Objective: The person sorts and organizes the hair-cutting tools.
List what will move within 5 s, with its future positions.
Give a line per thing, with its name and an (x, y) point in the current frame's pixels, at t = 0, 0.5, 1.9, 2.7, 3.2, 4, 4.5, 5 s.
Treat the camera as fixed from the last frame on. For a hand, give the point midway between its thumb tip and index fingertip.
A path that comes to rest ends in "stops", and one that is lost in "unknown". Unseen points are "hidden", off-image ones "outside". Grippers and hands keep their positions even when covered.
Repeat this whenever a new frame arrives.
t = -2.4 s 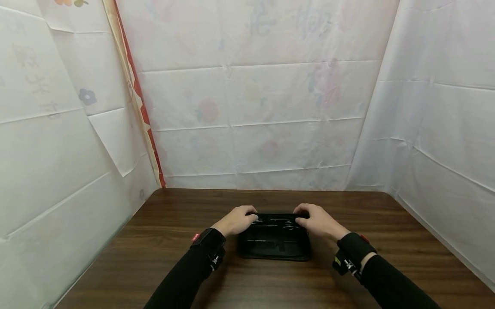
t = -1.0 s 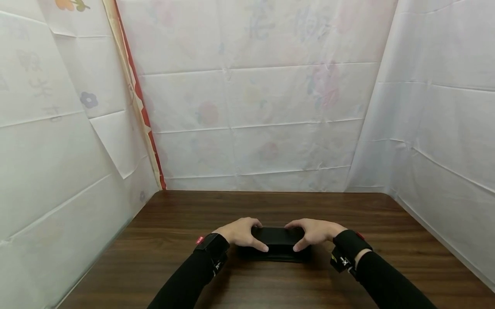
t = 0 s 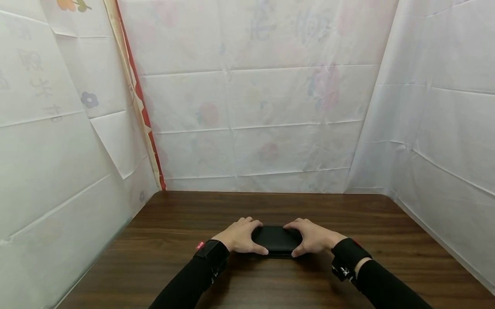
right hand: (281, 242) (281, 242) (302, 237) (307, 239) (312, 242) (306, 239) (307, 241) (310, 244)

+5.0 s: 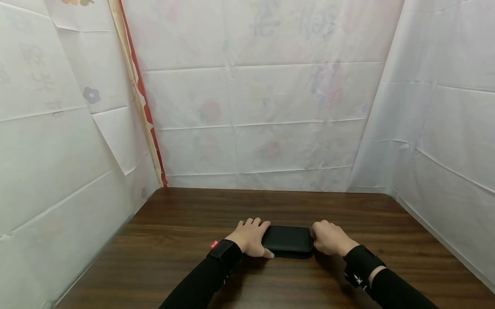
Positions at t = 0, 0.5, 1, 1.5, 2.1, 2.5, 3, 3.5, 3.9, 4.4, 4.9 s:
right hand: (312, 243) (313, 250) (314, 250) (314, 250) (314, 256) (311, 257) (310, 259) (309, 260) (307, 260) (304, 264) (300, 264)

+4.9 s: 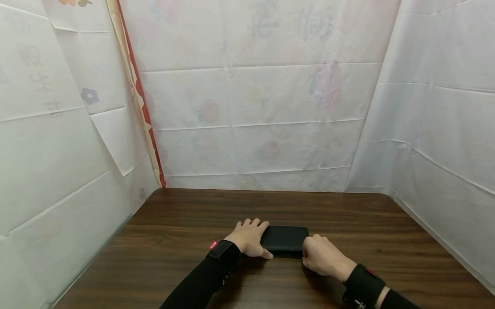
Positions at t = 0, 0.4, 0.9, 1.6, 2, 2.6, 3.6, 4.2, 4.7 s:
right hand: (299, 264) (296, 264) (296, 263) (295, 263) (294, 262) (286, 262) (280, 264) (272, 263) (275, 265)

